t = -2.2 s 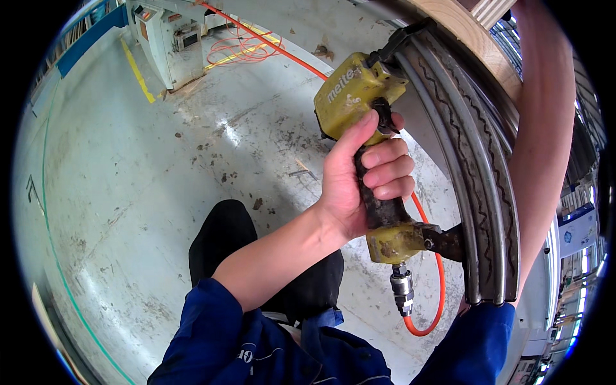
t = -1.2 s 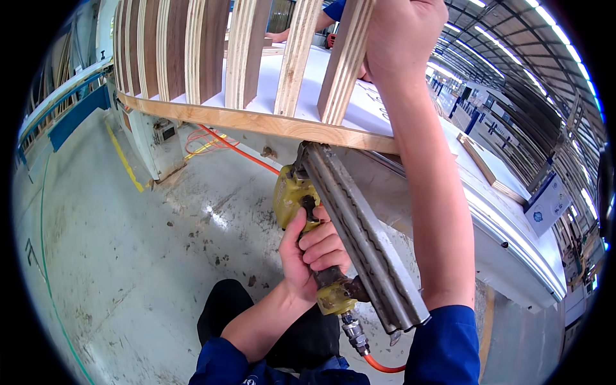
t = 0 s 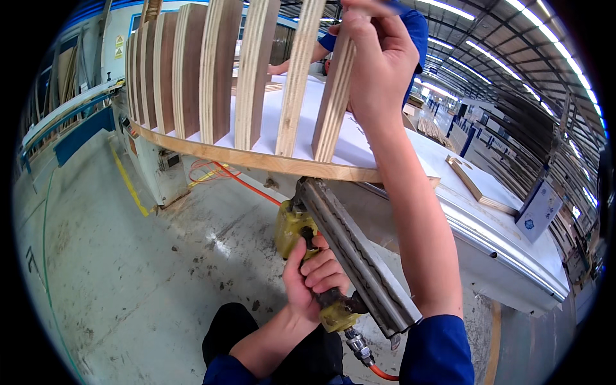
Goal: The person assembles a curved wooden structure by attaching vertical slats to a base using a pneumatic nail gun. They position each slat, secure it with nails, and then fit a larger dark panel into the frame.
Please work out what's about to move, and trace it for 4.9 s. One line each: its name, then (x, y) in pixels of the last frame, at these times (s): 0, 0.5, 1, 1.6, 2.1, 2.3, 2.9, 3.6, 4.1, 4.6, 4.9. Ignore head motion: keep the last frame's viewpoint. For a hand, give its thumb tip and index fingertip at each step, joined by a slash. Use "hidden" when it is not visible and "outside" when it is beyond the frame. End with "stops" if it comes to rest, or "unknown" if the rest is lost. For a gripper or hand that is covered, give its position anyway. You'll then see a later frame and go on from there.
yellow pneumatic nail gun: (319, 260) (317, 263) (319, 268) (296, 280) (145, 251) (140, 245) (224, 337) (195, 334) stops
left hand: (298, 237)/(313, 237) (298, 241)/(314, 242) (299, 246)/(316, 244) (280, 250)/(292, 250) (143, 242)/(158, 227) (163, 253)/(164, 244) (235, 343)/(225, 332) (212, 259)/(202, 243) (251, 167)/(231, 138) (254, 173)/(219, 142) (270, 177)/(233, 148)
right hand: (336, 42)/(331, 28) (345, 16)/(340, 5) (345, 17)/(340, 6) (350, 21)/(348, 1) (317, 170)/(325, 139) (322, 174)/(329, 132) (328, 172)/(340, 107) (314, 184)/(331, 115) (299, 178)/(322, 144) (330, 85)/(304, 78) (289, 79)/(269, 63)

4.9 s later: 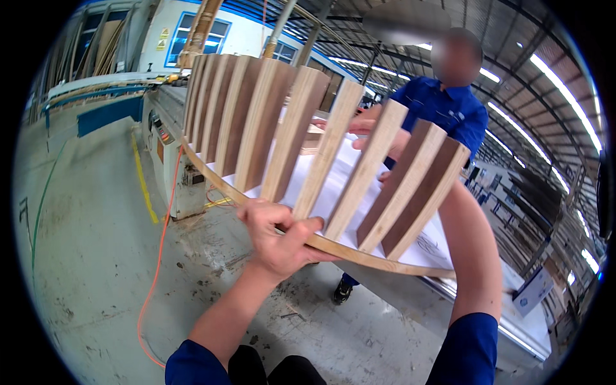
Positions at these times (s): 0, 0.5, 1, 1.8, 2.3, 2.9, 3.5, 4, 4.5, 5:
small stack of plywood slats: (312, 141) hidden hidden (383, 195) (392, 198) (398, 201) stops
left hand: (339, 255)/(316, 226) (336, 257)/(321, 229) (336, 252)/(313, 222) (317, 240)/(295, 214) (319, 241)/(297, 213) (305, 234)/(289, 208) (310, 237)/(296, 213) (311, 236)/(293, 208) (294, 240)/(285, 220) (305, 228)/(296, 203)
right hand: (361, 158)/(341, 133) (289, 138)/(292, 113) (314, 162)/(307, 140) (408, 222)/(404, 191) (419, 223)/(418, 207) (386, 264)/(389, 231) (467, 272)/(467, 257) (563, 282)/(570, 250) (566, 309)/(573, 279) (489, 258)/(498, 243)

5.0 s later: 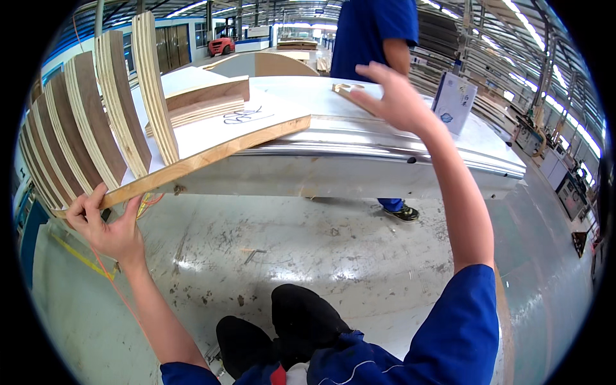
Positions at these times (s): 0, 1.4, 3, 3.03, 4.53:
tan rectangular wooden panel: (358, 95) (371, 61) (113, 207) (184, 215) (297, 183)
left hand: (134, 193)/(102, 184) (133, 260)/(114, 236) (77, 214)/(126, 219) (107, 216)/(146, 224) (223, 185)/(241, 218)
right hand: (354, 90)/(362, 70) (408, 88)/(395, 68) (434, 137)/(408, 148) (424, 129)/(395, 146) (333, 156)/(338, 158)

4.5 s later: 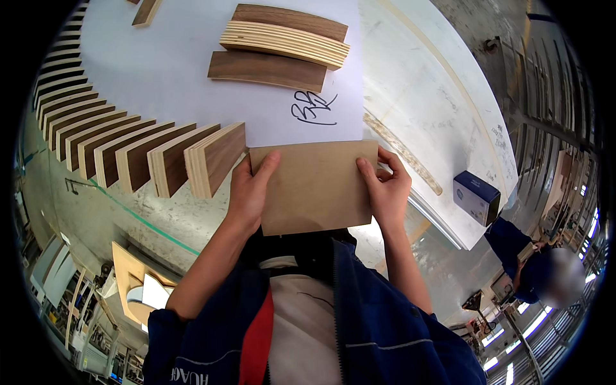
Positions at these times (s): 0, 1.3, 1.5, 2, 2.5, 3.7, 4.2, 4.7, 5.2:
tan rectangular wooden panel: (314, 187) (313, 185) (313, 184) (312, 184) (311, 184) (311, 185) (303, 195) stops
walnut-faced plywood slat: (268, 70) (268, 70) (268, 70) (268, 70) (268, 70) (289, 70) (298, 135) (283, 152) (284, 151)
left hand: (274, 151)/(279, 150) (282, 148)/(277, 143) (282, 146)/(277, 142) (281, 144)/(278, 139) (282, 144)/(277, 139) (283, 145)/(280, 142) (282, 151)/(278, 145) (280, 154)/(280, 144) (287, 156)/(282, 144)
right hand: (361, 160)/(372, 146) (363, 156)/(376, 144) (363, 156)/(376, 144) (364, 155)/(377, 145) (364, 156)/(377, 145) (318, 117)/(324, 93) (282, 154)/(279, 120) (276, 150)/(269, 119) (275, 149)/(271, 120)

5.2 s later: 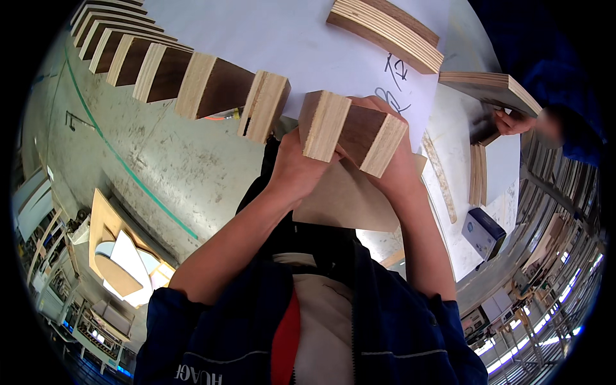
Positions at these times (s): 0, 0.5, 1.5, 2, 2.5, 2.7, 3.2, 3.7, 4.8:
tan rectangular wooden panel: (350, 194) (347, 199) (366, 217) (436, 234) (489, 188) (496, 181) stops
walnut-faced plywood slat: (373, 139) (364, 137) (360, 131) stops
left hand: (340, 146)/(334, 133) (339, 157)/(330, 135) (356, 193)/(346, 178) (410, 234)/(413, 210) (475, 186)/(466, 174) (463, 188)/(456, 173) (274, 187)/(276, 186) (273, 157)/(274, 156) (274, 109)/(270, 99)
right hand: (338, 134)/(345, 104) (336, 135)/(344, 103) (377, 202)/(394, 177) (453, 234)/(434, 226) (485, 222)/(482, 206) (474, 239)/(487, 234) (373, 168)/(389, 154) (383, 134)/(401, 125) (383, 123)/(396, 123)

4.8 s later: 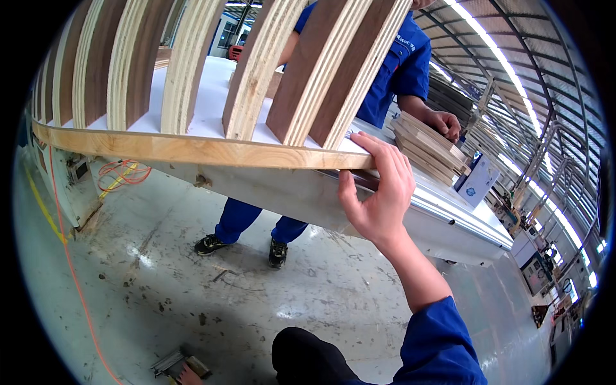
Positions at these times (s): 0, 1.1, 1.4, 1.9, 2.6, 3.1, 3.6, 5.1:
left hand: (213, 367)/(200, 358) (237, 361)/(233, 356) (219, 366)/(214, 361) (176, 359)/(168, 352) (196, 363)/(190, 355) (200, 357)/(197, 348) (198, 355)/(195, 345) (206, 367)/(198, 356)
right hand: (345, 172)/(357, 137) (333, 168)/(354, 136) (336, 169)/(357, 138) (341, 172)/(356, 136) (329, 172)/(357, 137) (329, 171)/(360, 137) (327, 170)/(355, 136) (354, 172)/(385, 144)

